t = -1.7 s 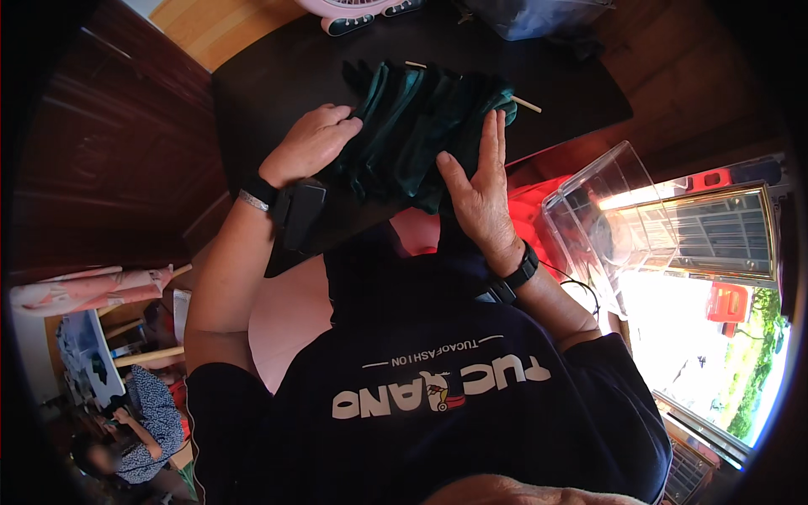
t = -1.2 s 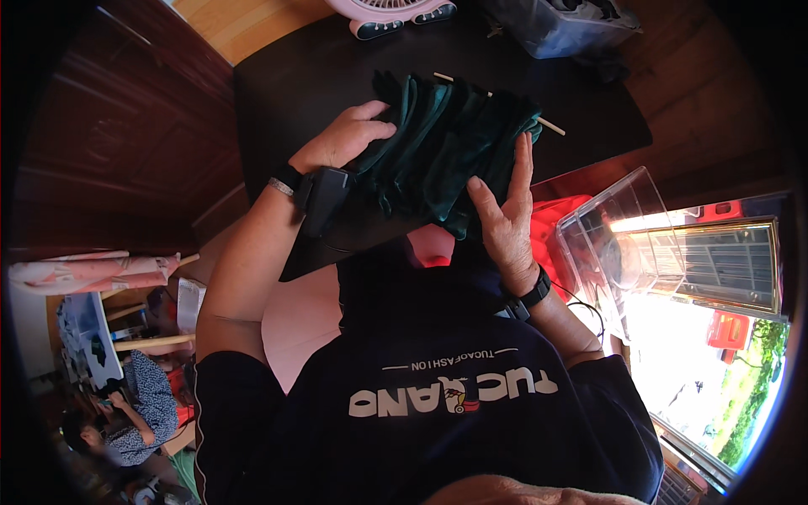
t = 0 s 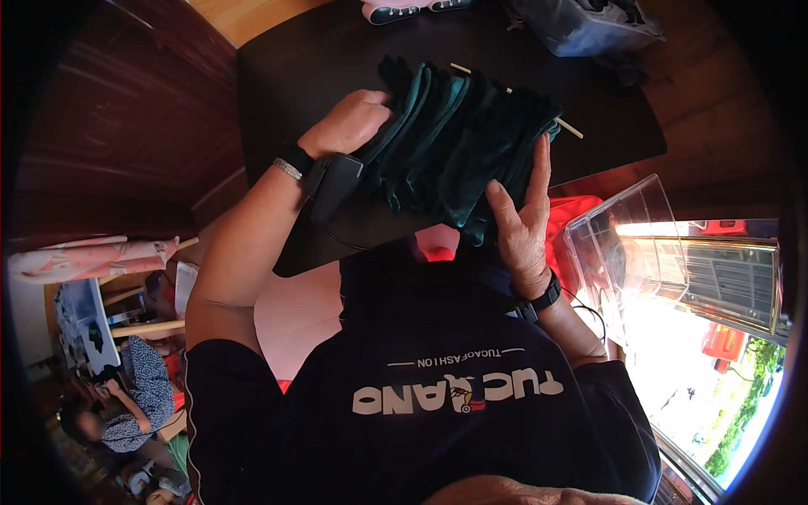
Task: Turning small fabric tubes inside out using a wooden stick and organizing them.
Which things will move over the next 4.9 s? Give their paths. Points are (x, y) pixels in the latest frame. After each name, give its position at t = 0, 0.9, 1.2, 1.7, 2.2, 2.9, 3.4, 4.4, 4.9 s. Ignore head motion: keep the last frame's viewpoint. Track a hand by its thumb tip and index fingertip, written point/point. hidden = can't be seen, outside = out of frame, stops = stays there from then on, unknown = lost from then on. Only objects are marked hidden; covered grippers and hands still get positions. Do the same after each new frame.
stack of dark green velvet tubes: (457, 145) (457, 148) (457, 148) (456, 147) (452, 148) (453, 148) (467, 144) (477, 146) (482, 152)
left hand: (383, 120)/(389, 120) (393, 112)/(398, 111) (393, 115)/(393, 117) (392, 105)/(399, 104) (388, 102)/(397, 105) (388, 100)/(383, 110) (444, 140)/(435, 114) (451, 198)/(474, 135) (437, 164)/(460, 116)

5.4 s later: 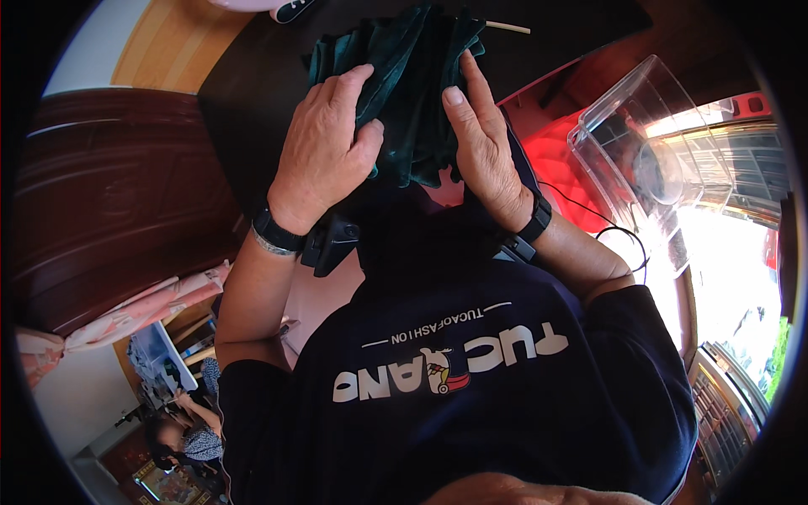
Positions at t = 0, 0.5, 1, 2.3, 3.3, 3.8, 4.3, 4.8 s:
stack of dark green velvet tubes: (401, 91) (397, 89) (399, 82) (384, 108) (391, 103) (395, 100) (393, 103) (390, 104)
dark green velvet tube: hidden hidden hidden (298, 99) (269, 89) (306, 97) (299, 104) (256, 91)
left hand: (375, 125)/(373, 70) (365, 127)/(370, 76) (381, 118)/(372, 87) (287, 116)/(290, 100) (250, 87)/(261, 73) (296, 103)/(306, 89) (289, 113)/(302, 97) (238, 96)/(250, 77)

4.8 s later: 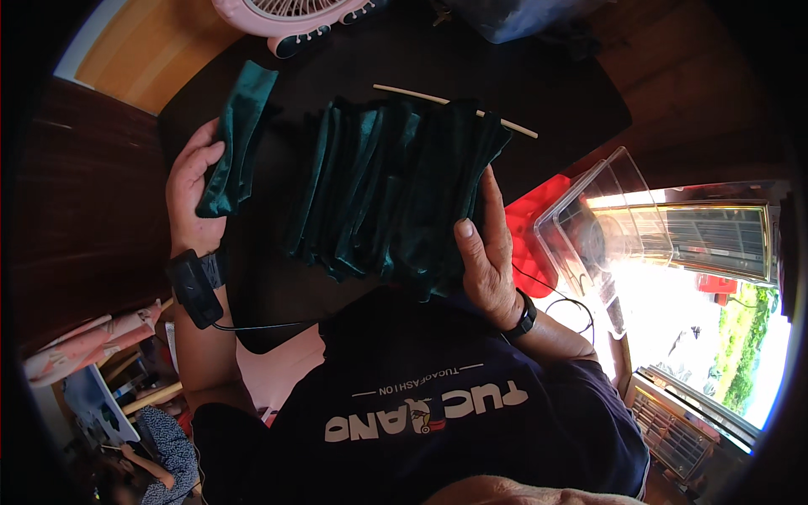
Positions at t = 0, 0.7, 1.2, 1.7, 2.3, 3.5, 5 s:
stack of dark green velvet tubes: (394, 192) (399, 186) (403, 193) (370, 165) (380, 164) (400, 158) (376, 171)
dark green velvet tube: (237, 139) (297, 172) hidden hidden hidden hidden hidden
dark green velvet tube: hidden hidden hidden hidden hidden (405, 170) (282, 160)
left hand: (217, 142)/(232, 117) (248, 149)/(261, 144) (350, 198)/(342, 141) (334, 170)/(314, 116) (324, 165)/(310, 114) (375, 193)/(398, 158) (246, 218)/(267, 187)
right hand: (462, 225)/(486, 166) (468, 221)/(492, 164) (451, 213)/(478, 154) (402, 174)/(441, 119) (450, 173)/(468, 118) (483, 146)/(461, 121) (485, 148)/(468, 122)

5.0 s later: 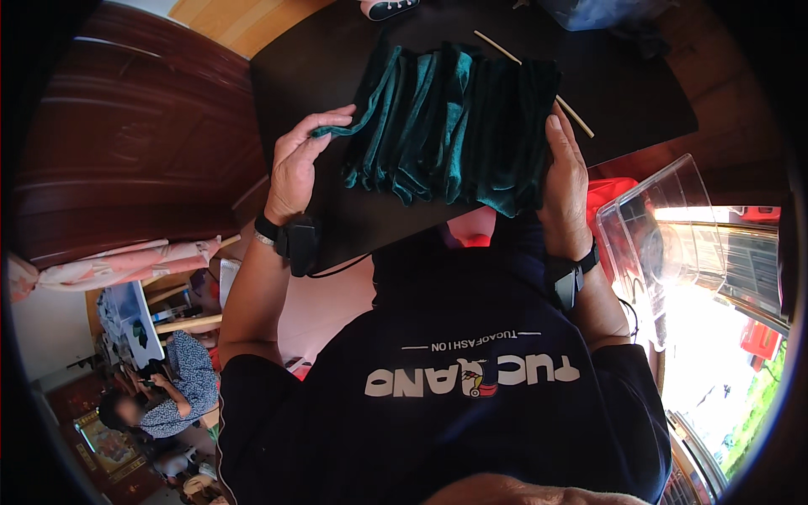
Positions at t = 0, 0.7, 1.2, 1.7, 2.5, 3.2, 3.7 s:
stack of dark green velvet tubes: (454, 129) (441, 122) (427, 109) (413, 100) (435, 90) (423, 92) (429, 106)
left hand: (329, 145)/(354, 122) (416, 101)/(431, 97) (412, 113)/(412, 104) (389, 58)/(374, 57) (431, 83)/(416, 81) (430, 93)/(379, 64) (429, 110)/(379, 65)
right hand: (554, 117)/(542, 97) (472, 128)/(508, 90) (435, 128)/(487, 87) (454, 108)/(486, 84) (447, 100)/(482, 84) (488, 89)/(471, 73) (640, 92)/(633, 83)

